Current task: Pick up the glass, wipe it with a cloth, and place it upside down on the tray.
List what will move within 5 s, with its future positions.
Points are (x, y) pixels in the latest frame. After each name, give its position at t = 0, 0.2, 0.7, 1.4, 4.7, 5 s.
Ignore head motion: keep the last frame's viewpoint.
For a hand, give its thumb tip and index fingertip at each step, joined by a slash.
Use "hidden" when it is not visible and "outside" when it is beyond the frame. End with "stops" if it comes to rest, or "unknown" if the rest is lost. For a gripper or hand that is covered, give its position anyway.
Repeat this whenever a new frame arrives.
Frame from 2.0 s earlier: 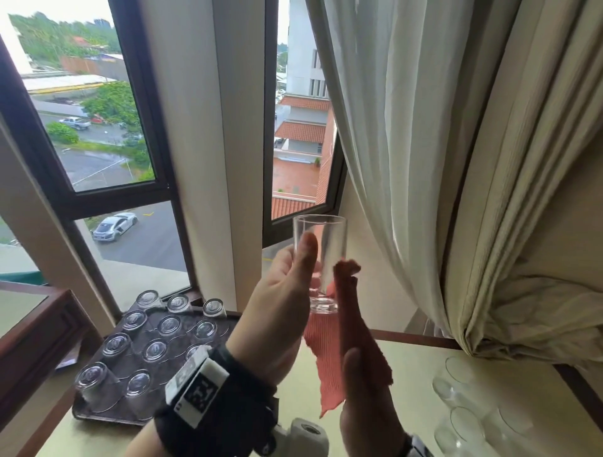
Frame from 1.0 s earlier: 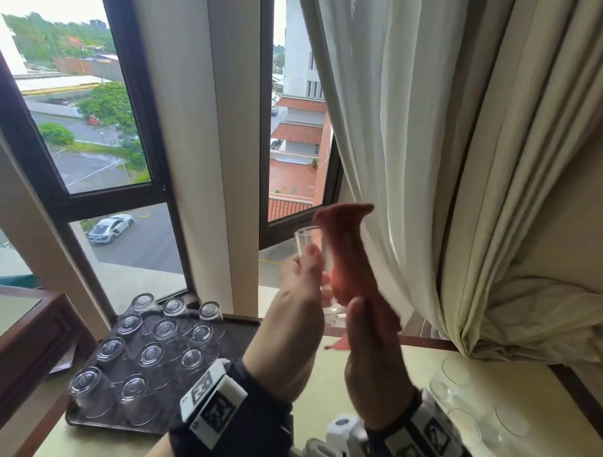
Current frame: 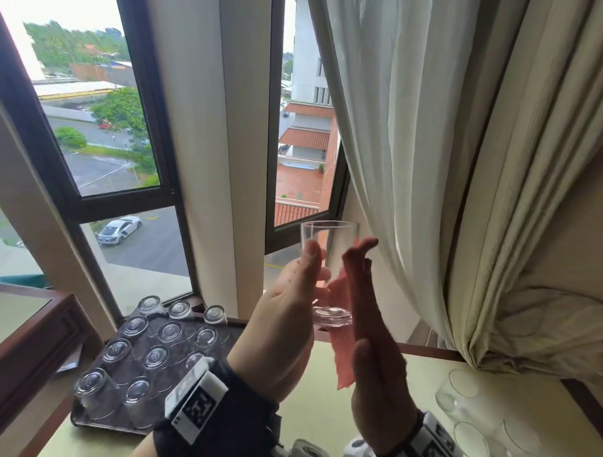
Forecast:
clear drinking glass: hidden hidden (329, 276) (348, 293) (326, 235) (348, 237)
red cloth: hidden hidden (369, 282) (385, 263) (359, 314) (350, 325)

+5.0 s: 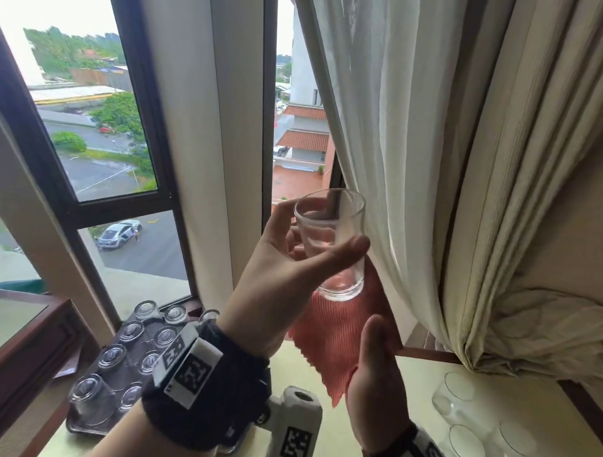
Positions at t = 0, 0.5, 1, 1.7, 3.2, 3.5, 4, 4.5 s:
clear drinking glass: (334, 243) (334, 264) (341, 282) (357, 306) (320, 262) (358, 282) (337, 280) (352, 314)
red cloth: (339, 330) (405, 255) (403, 267) (400, 268) (379, 289) (361, 342) (369, 319) (355, 325)
left hand: (363, 263)/(334, 212) (337, 307)/(311, 249) (333, 321)/(310, 266) (366, 349)/(337, 284) (338, 276)/(355, 265) (371, 306)/(356, 275) (336, 275)/(351, 281) (357, 330)/(355, 300)
right hand: (374, 304)/(348, 288) (391, 247)/(362, 236) (392, 279)/(358, 272) (405, 300)/(386, 256) (359, 350)/(356, 299) (341, 350)/(334, 301) (360, 356)/(353, 311) (351, 372)/(353, 358)

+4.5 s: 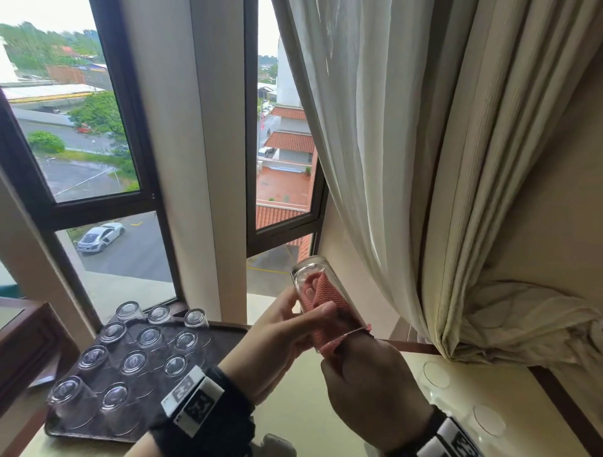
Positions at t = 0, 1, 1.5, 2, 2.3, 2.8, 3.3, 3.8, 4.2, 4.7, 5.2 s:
clear drinking glass: (328, 303) (329, 296) (336, 294) (333, 292) (334, 286) (332, 281) (361, 293) (360, 298) (348, 297) (347, 293) (333, 317)
red cloth: (330, 313) (330, 307) (333, 298) (332, 298) (346, 319) (369, 308) (364, 305) (364, 310) (347, 308) (359, 310) (339, 347)
left hand: (331, 317)/(331, 290) (329, 316)/(331, 267) (362, 300)/(335, 284) (355, 296)/(336, 283) (342, 305)/(344, 283) (328, 258)/(338, 275) (345, 276)/(355, 276) (348, 272)/(358, 285) (356, 272)/(351, 287) (335, 278)/(343, 272) (347, 274)/(339, 295)
right hand: (326, 356)/(328, 344) (300, 346)/(301, 325) (325, 356)/(325, 353) (334, 352)/(324, 335) (357, 318)/(300, 305) (341, 322)/(348, 321) (324, 337)/(326, 319) (335, 358)/(327, 341) (325, 346)/(334, 356) (388, 299)/(352, 293) (309, 362)/(321, 315)

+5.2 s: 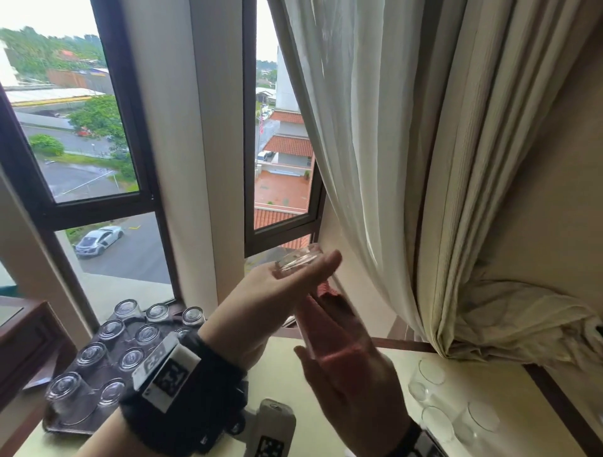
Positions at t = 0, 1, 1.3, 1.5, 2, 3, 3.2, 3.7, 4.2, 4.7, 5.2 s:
clear drinking glass: (325, 303) (273, 306) (257, 293) (247, 302) (183, 318) (170, 395) stops
clear drinking glass: (435, 425) (435, 425) (435, 425) (435, 425) (435, 425) (435, 425) (435, 425) (435, 425) (435, 425) (435, 425) (417, 405)
red cloth: (332, 335) (255, 322) (252, 310) (232, 322) (198, 360) (211, 452) outside (284, 453) outside outside outside
left hand: (338, 262)/(331, 285) (233, 273)/(277, 266) (236, 265)/(247, 285) (219, 278)/(234, 293) (125, 311)/(169, 294) (171, 408)/(154, 390) (172, 407)/(153, 391) (186, 398)/(160, 377) (387, 445)/(372, 405) (452, 447)/(432, 395) (429, 393)/(396, 365)
right hand: (302, 349)/(315, 305) (205, 377)/(215, 304) (214, 356)/(239, 370) (186, 361)/(208, 357) (179, 366)/(179, 355) outside/(197, 439) outside/(219, 443) outside/(276, 431) outside/(438, 451) outside (500, 455)/(500, 434)

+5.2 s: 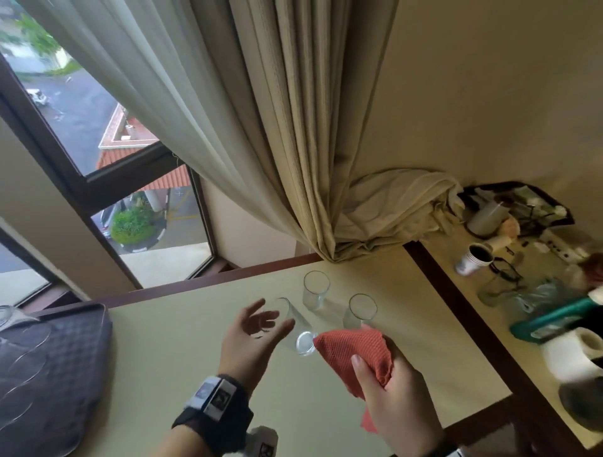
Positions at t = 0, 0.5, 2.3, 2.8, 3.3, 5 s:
clear drinking glass: (291, 327) (138, 257) outside outside outside outside
red cloth: (358, 360) (113, 210) hidden hidden outside hidden
left hand: (291, 319)/(263, 297) (53, 203)/(129, 209) outside outside outside outside
right hand: (352, 359)/(352, 339) (93, 232)/(111, 173) unknown

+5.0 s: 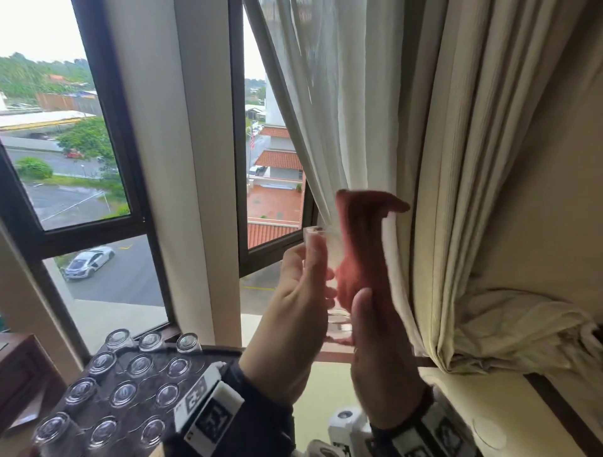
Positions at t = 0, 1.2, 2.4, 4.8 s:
clear drinking glass: (333, 281) (331, 267) (303, 271) (304, 245)
red cloth: (364, 250) (371, 255) (327, 270) (330, 276)
left hand: (315, 239)/(340, 250) (321, 232)/(350, 250) (289, 239)/(321, 247) (274, 225)/(322, 230)
right hand: (361, 289)/(334, 245) (368, 296)/(345, 249) (331, 325)/(311, 267) (331, 325)/(311, 266)

